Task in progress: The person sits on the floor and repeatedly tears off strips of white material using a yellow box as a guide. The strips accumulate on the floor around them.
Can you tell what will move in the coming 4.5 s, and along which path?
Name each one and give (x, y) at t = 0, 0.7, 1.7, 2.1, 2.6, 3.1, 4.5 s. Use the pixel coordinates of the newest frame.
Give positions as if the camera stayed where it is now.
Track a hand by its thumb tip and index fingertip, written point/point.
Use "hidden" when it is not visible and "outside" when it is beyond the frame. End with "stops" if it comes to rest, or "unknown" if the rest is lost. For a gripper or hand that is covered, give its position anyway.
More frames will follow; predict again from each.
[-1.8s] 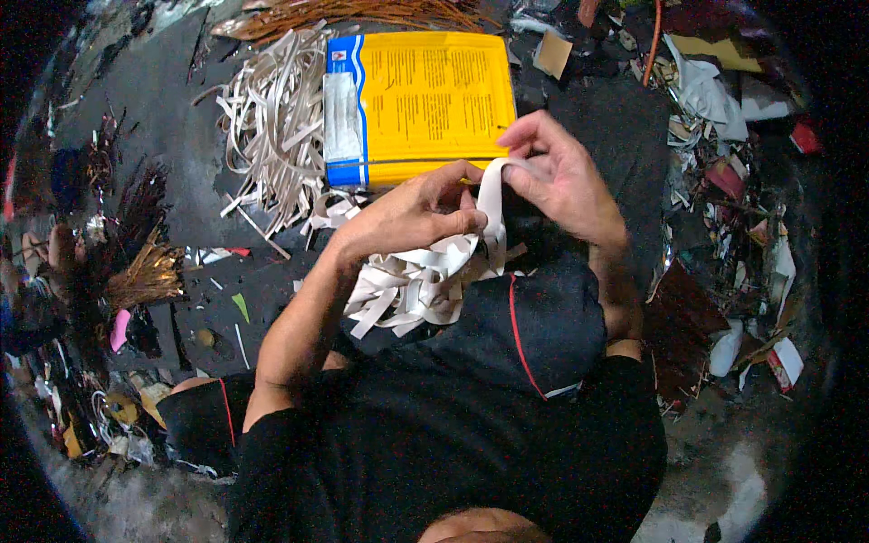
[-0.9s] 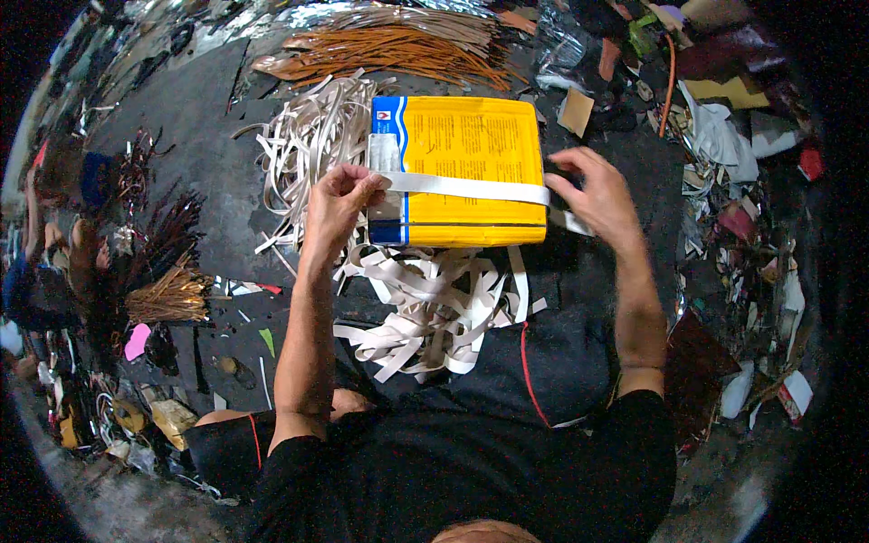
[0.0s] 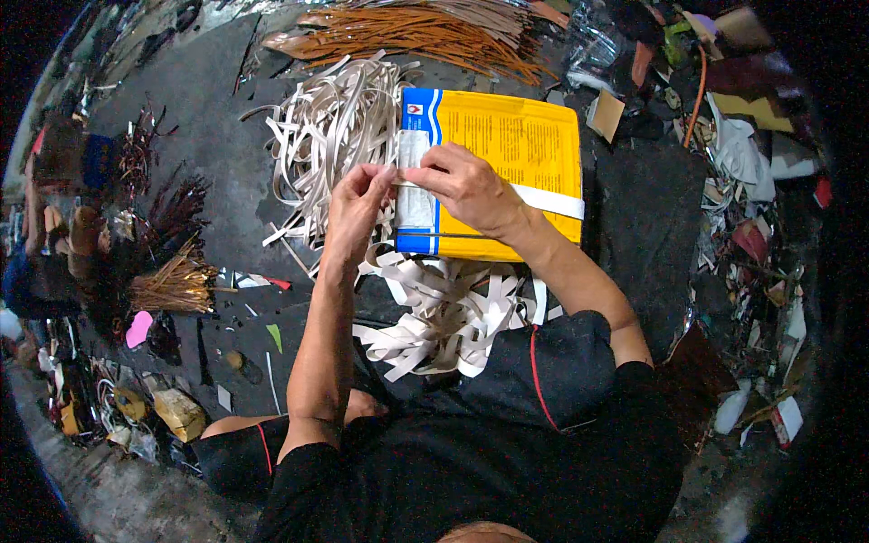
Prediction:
white strip: (540, 200) (534, 198) (520, 192) (514, 191) (467, 190) (447, 186) (379, 174)
left hand: (395, 170)/(394, 177) (393, 167)/(396, 174) (354, 179)/(367, 179) (386, 170)/(391, 181) (371, 174)/(376, 181) (388, 172)/(394, 182) (371, 169)/(379, 182)

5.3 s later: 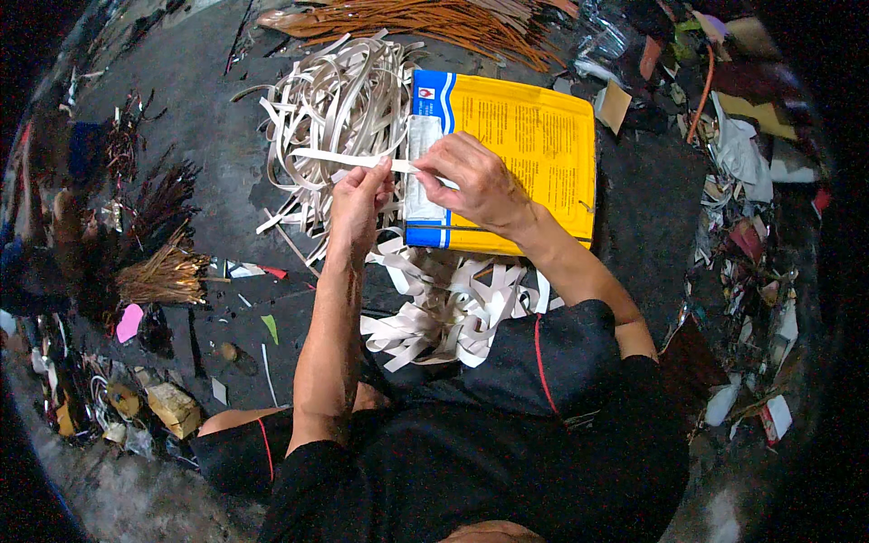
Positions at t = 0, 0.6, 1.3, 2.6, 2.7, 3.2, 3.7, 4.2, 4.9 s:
white strip: (350, 160) (312, 159) (287, 173) (300, 91) (319, 55) hidden hidden hidden hidden
white strip: hidden hidden hidden hidden hidden hidden (452, 282) (582, 210) (542, 199)
left hand: (386, 160)/(390, 174) (372, 164)/(376, 174) (336, 163)/(342, 172) (341, 129)/(341, 121) (335, 91)/(338, 78) (371, 112)/(375, 98) (518, 278)/(524, 221) (482, 293)/(502, 254) (405, 196)/(407, 209)
right hand: (431, 176)/(430, 167) (432, 180)/(433, 172) (430, 182)/(436, 174) (447, 199)/(439, 166) (470, 202)/(457, 169) (455, 289)/(459, 271) (472, 298)/(464, 282) (702, 201)/(698, 199) (649, 209)/(646, 219)

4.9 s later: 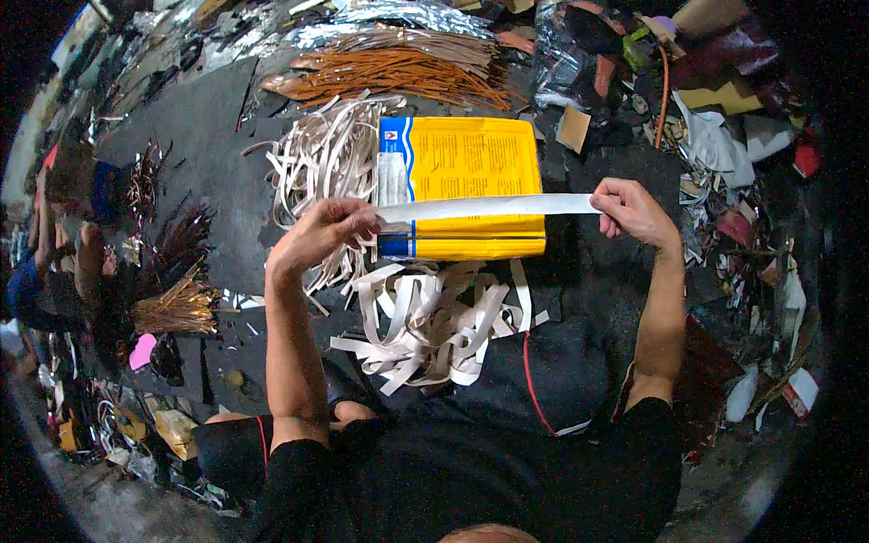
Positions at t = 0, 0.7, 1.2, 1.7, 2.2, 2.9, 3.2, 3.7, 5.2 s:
white strip: (486, 205) (507, 202) (504, 207) (499, 208) (494, 208) (486, 205) (483, 207) (441, 207) (360, 199)
left hand: (372, 214)/(377, 227) (375, 195)/(371, 196) (373, 192)/(375, 197) (372, 196)/(375, 197) (368, 196)/(373, 199) (358, 194)/(372, 197) (364, 195)/(367, 205) (335, 196)/(350, 199) (355, 198)/(357, 207)
right hand: (593, 198)/(595, 209) (396, 191)/(390, 181) (401, 198)/(391, 191) (390, 203)/(391, 193) stops

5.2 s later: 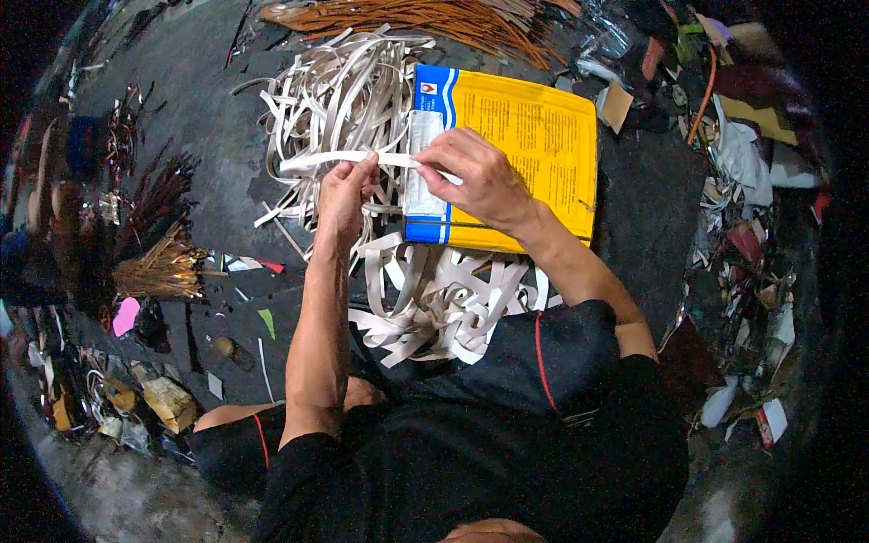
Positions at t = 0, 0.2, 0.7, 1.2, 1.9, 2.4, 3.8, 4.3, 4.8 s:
white strip: (380, 159) (356, 152) (355, 152) (314, 150) (280, 149) (288, 136) (315, 49) (371, 69) hidden
left hand: (371, 154)/(372, 165) (360, 148)/(364, 157) (394, 151)/(398, 167) (377, 151)/(383, 164) (348, 151)/(353, 161) (405, 153)/(406, 162) (302, 60)/(297, 49) (352, 116)/(360, 105) (404, 150)/(413, 143)
right hand: (427, 170)/(425, 159) (420, 170)/(421, 160) (426, 174)/(430, 163) (431, 174)/(434, 165) (428, 173)/(434, 166) (435, 172)/(430, 163) (458, 189)/(459, 163) (466, 301)/(460, 282) (450, 291)/(448, 285)

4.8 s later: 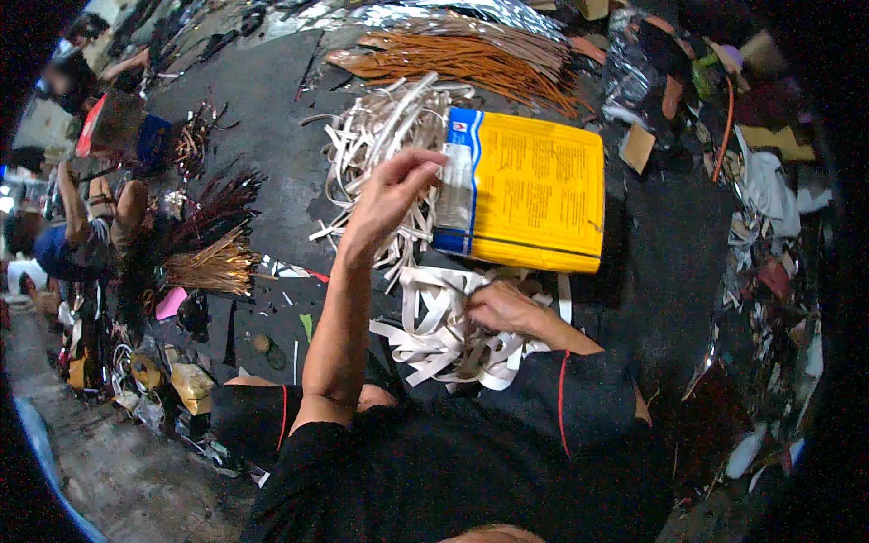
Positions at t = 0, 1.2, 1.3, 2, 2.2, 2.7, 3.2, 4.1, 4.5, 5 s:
white strip: (462, 301) (503, 287) (510, 294) (516, 223) (539, 212) (573, 213) (571, 218) (558, 216) (556, 214) (549, 212)
left hand: (436, 173)/(444, 170) (519, 241)/(514, 242) (517, 236)/(511, 238) (407, 207)/(410, 215) (422, 184)/(423, 195) (435, 174)/(433, 174) (438, 178)/(437, 184) (436, 178)/(440, 185) (426, 179)/(432, 186) (399, 188)/(407, 189)
right hand: (476, 312)/(475, 308) (544, 268)/(543, 245) (544, 267)/(541, 244) (637, 245)/(637, 249) (662, 249)/(662, 256) (470, 184)/(468, 166) (467, 188)/(457, 176) (455, 191)/(453, 181) stops

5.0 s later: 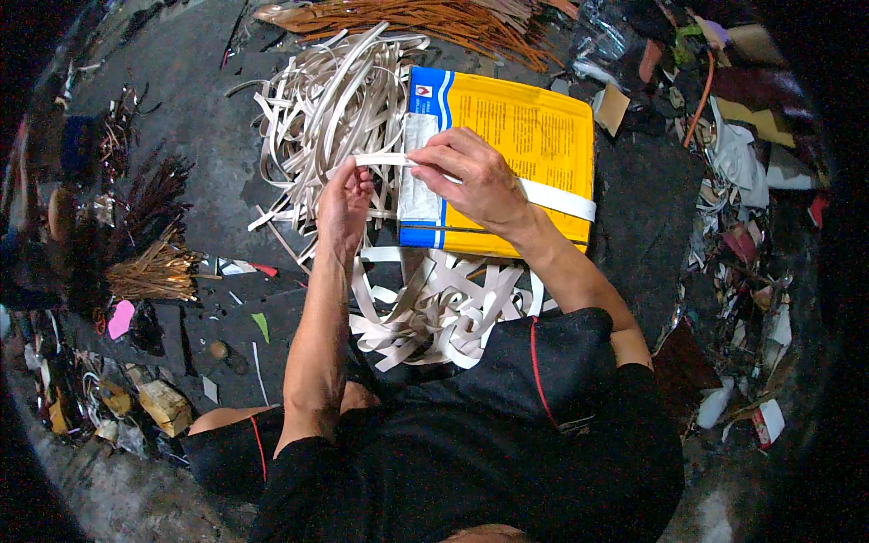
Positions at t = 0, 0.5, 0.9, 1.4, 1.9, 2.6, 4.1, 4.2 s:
white strip: (532, 191) (531, 190) (474, 181) (452, 178) (412, 163) (384, 157) (297, 170) (299, 173)
left hand: (350, 162)/(359, 162) (380, 159)/(381, 166) (341, 155)/(354, 163) (378, 159)/(383, 172) (325, 156)/(351, 160) (383, 151)/(398, 159) (308, 155)/(322, 165) (306, 146)/(352, 152)

